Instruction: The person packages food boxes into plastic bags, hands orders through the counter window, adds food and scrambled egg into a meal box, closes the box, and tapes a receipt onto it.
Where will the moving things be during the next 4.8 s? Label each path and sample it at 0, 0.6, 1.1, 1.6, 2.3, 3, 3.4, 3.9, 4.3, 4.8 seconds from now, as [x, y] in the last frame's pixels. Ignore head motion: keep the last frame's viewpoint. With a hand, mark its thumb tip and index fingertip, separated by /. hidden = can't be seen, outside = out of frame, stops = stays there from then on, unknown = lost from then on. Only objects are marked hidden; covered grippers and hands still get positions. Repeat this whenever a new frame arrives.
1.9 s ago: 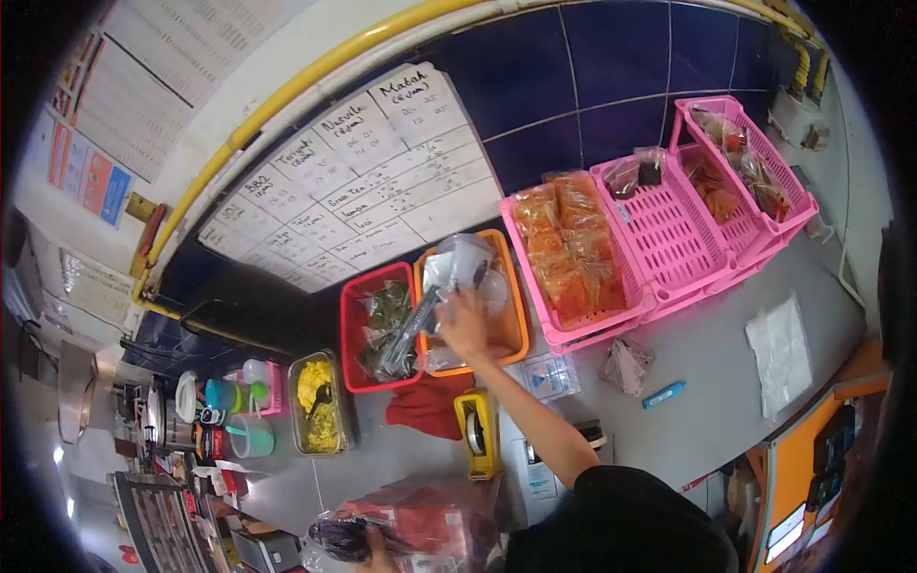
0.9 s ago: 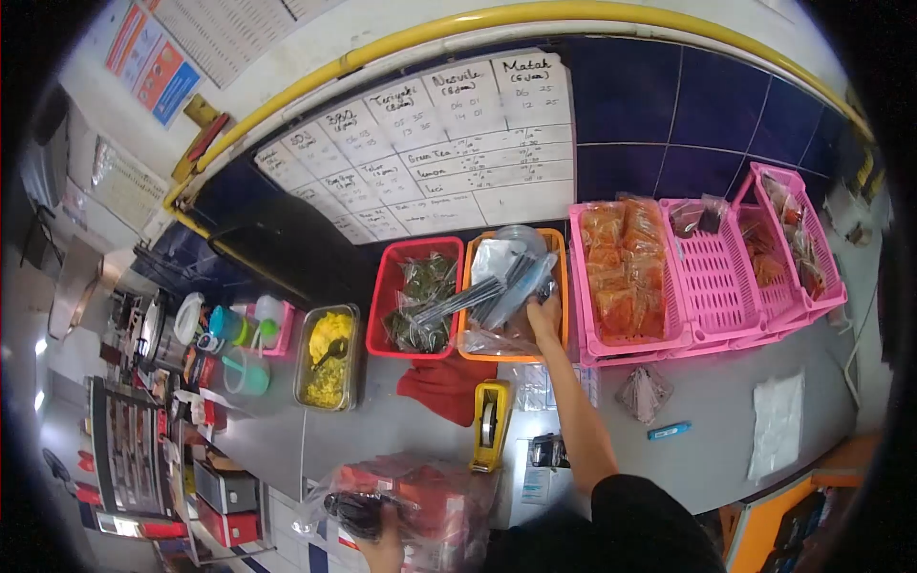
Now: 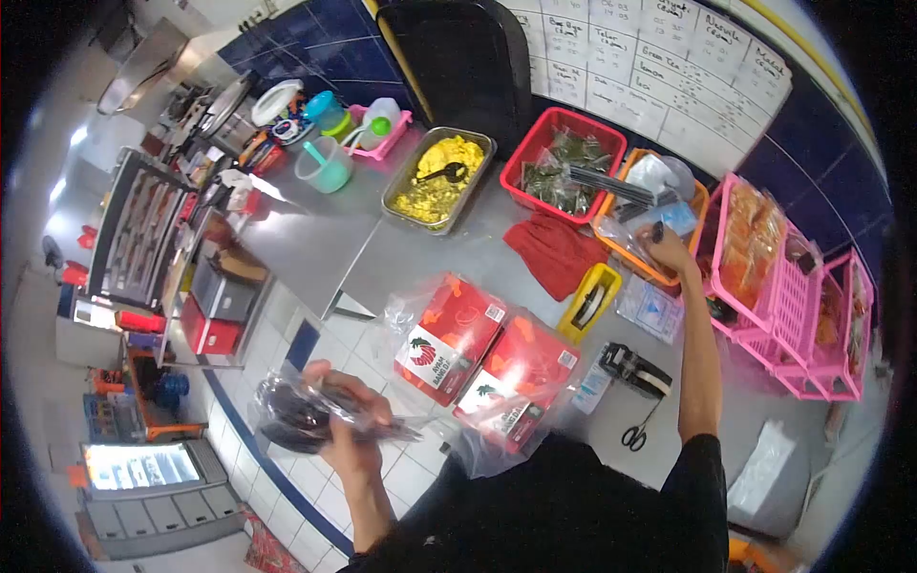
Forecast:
bundle of wrapped black plastic spoons: [315, 415] [288, 359] [372, 436] [351, 450] [698, 179] [728, 212] [731, 478] [435, 339] [397, 383] [368, 342]
single wrapped black plastic spoon: [656, 233] [724, 211] [765, 205] [738, 144] [796, 202] [667, 500] [630, 456] [513, 325] [453, 353] [417, 308]
left hand: [343, 412]/[319, 362] [295, 353]/[289, 327] [416, 460]/[399, 407] [395, 451]/[369, 417] [694, 218]/[670, 177] [729, 251]/[718, 216] [699, 510]/[736, 468] [490, 371]/[478, 338] [449, 404]/[419, 373] [422, 351]/[422, 335]
right hand: [642, 234]/[640, 234] [712, 198]/[719, 194] [753, 204]/[773, 202] [737, 140]/[736, 126] [772, 192]/[754, 166] [690, 504]/[682, 485] [731, 465]/[737, 415] [573, 401]/[595, 386] [562, 425]/[576, 409] [583, 421]/[589, 414]

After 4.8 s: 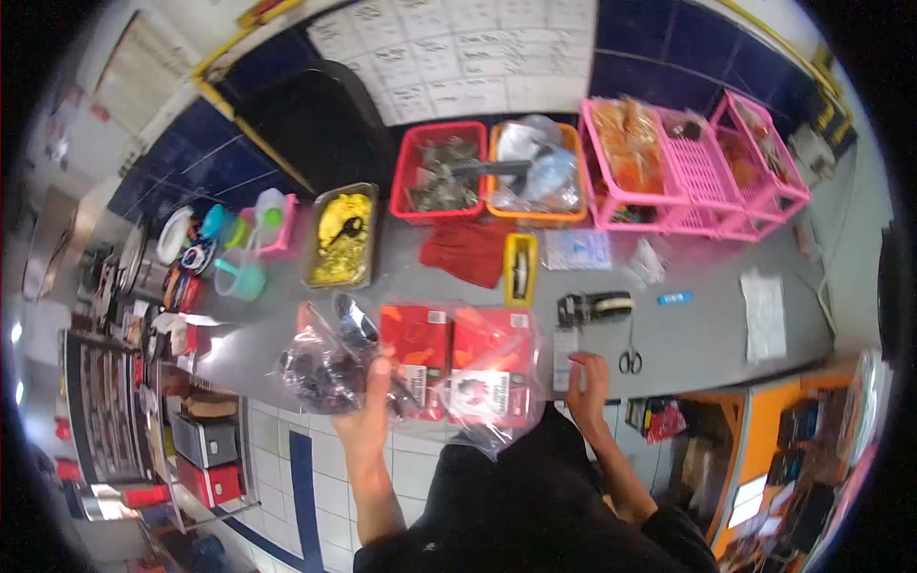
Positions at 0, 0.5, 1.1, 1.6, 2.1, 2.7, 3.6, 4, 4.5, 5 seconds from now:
bundle of wrapped black plastic spoons: [332, 375] [362, 350] [460, 280] hidden hidden hidden hidden hidden hidden [442, 310]
white paper receipt: [565, 358] [565, 358] [565, 358] [565, 358] hidden hidden [577, 346] [535, 325] [542, 306] [500, 287]
yellow tape dispenser: [520, 269] [520, 269] [520, 269] [520, 269] [520, 269] [520, 269] [520, 269] [528, 273] [527, 267] [496, 256]
left hand: [380, 360]/[374, 349] [405, 332]/[400, 318] [453, 311]/[472, 269] [444, 306]/[464, 284] [405, 305]/[386, 313] [331, 393]/[320, 388] [519, 299]/[513, 301] [525, 307]/[517, 313] [520, 297]/[517, 304] [472, 263]/[468, 267]
right hand: [570, 368]/[571, 359] [490, 358]/[497, 344] [504, 360]/[509, 359] [492, 344]/[528, 326] [516, 378]/[534, 320] [536, 401]/[539, 400] [564, 363]/[573, 363] [528, 318]/[517, 315] [530, 305]/[524, 299] [491, 284]/[486, 283]

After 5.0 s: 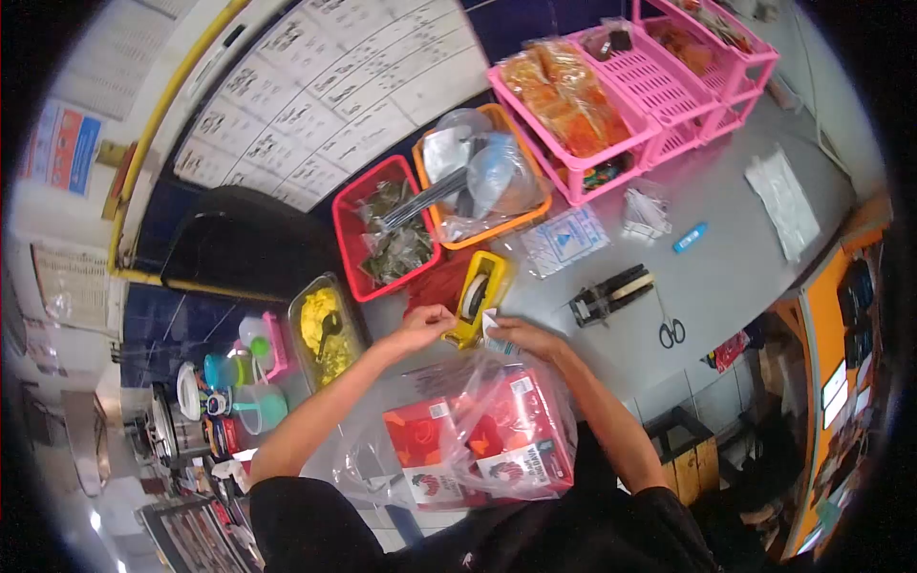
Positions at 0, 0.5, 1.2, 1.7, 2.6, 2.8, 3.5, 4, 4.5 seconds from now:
clear plastic bag with red food boxes: [473, 440] [473, 440] [473, 440] [473, 440] [484, 440] [488, 427] [465, 428] [469, 428] [490, 434]
white paper receipt: [497, 332] [501, 320] [556, 347] [661, 443] [376, 507] [434, 507] [466, 454] [484, 457] [503, 461]
left hand: [456, 321]/[455, 325] [433, 352]/[431, 353] [377, 385]/[379, 371] [623, 501]/[608, 480] [365, 546]/[356, 537] [397, 530]/[386, 519] [475, 453]/[485, 432] [494, 482]/[517, 453] [493, 472]/[513, 435]
right hand: [487, 332]/[483, 328] [496, 313]/[490, 314] [560, 379]/[544, 339] [676, 508]/[682, 508] [450, 519]/[466, 496] [469, 480]/[479, 466] [475, 538]/[483, 512] [468, 565]/[456, 539] [493, 523]/[497, 523]

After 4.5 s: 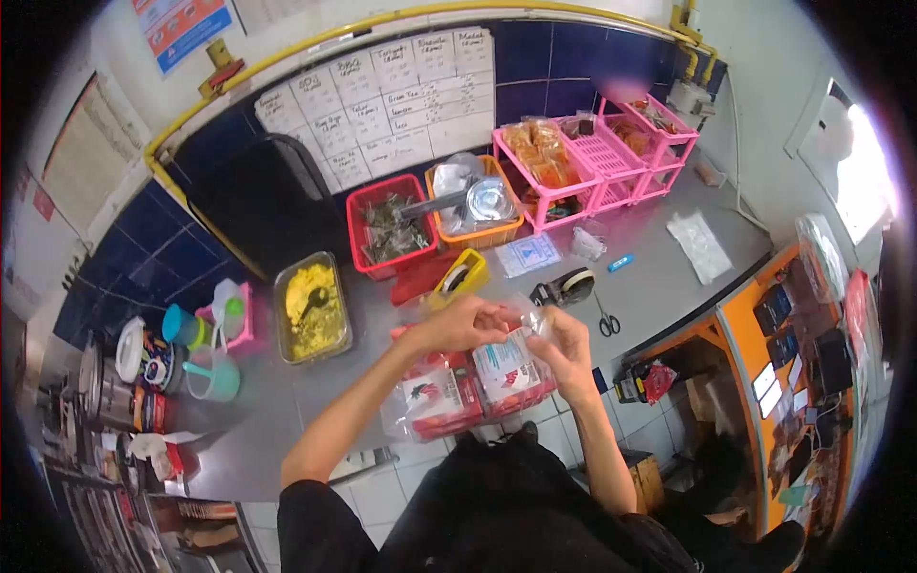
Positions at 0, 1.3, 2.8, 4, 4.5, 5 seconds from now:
white paper receipt: [502, 361] [522, 344] [473, 350] [505, 329] [503, 335] [506, 344]
left hand: [505, 343]/[516, 320] [518, 341]/[512, 321] [435, 412]/[396, 413] [450, 352]/[441, 331] [453, 337]/[439, 330] [457, 362]/[443, 349]
right hand: [527, 341]/[530, 341] [543, 331]/[550, 334] [515, 327]/[512, 343] [449, 347]/[441, 347] [443, 336]/[450, 343] [447, 323]/[449, 328]

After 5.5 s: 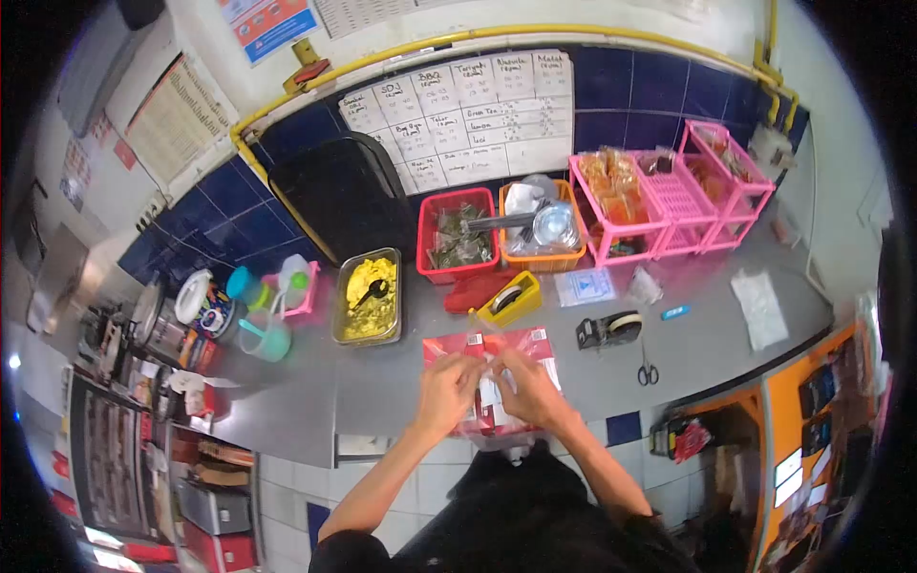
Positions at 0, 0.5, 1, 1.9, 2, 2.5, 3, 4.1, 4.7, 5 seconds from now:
clear plastic bag with red food boxes: [491, 382] [501, 368] [498, 367] [466, 370] [468, 370] [484, 359] [527, 380] [526, 386] [540, 392] [516, 379]
white paper receipt: [546, 375] [549, 367] [527, 373] [519, 367] [518, 369] [532, 359] hidden hidden hidden hidden
left hand: [479, 363]/[474, 362] [475, 373]/[474, 377] [462, 360]/[465, 354] [478, 377]/[481, 367] [479, 380]/[480, 371] [485, 371]/[488, 361] [653, 276]/[658, 276] [665, 266]/[668, 265] [663, 265]/[661, 262] [681, 267]/[685, 264]
right hand: [497, 376]/[499, 361] [478, 396]/[488, 367] [502, 401]/[512, 399] [490, 379]/[497, 373] [483, 391]/[487, 368] [496, 383]/[485, 367] [476, 395]/[466, 379] [460, 390]/[455, 367] [465, 384]/[460, 370] [491, 382]/[482, 383]

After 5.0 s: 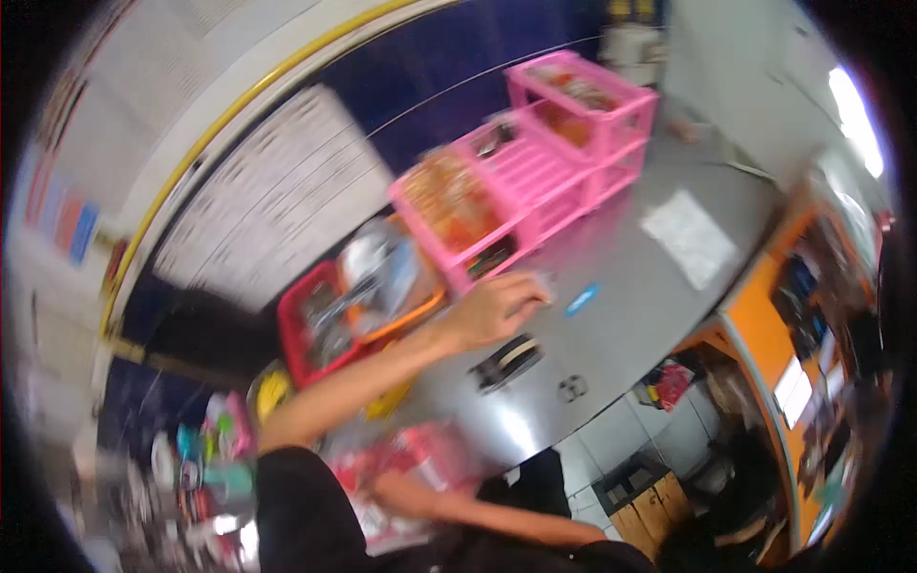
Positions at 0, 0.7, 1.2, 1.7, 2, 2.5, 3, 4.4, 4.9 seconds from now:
clear plastic bag with red food boxes: [401, 484] [351, 507] [348, 512] [354, 511] stops
left hand: [529, 306]/[534, 298] [340, 505]/[336, 501] [354, 510]/[350, 502] [347, 506]/[349, 501] [347, 507]/[348, 502] [351, 519]/[351, 513] [354, 519]/[350, 517] [355, 515]/[350, 513] [352, 512]/[345, 510]
right hand: [374, 501]/[370, 500] [372, 507]/[360, 503] [351, 515]/[338, 508] [360, 509]/[359, 507] [361, 507]/[360, 504] [363, 508]/[359, 504] [362, 508]/[359, 503] [362, 507]/[358, 503] [363, 498]/[366, 496]

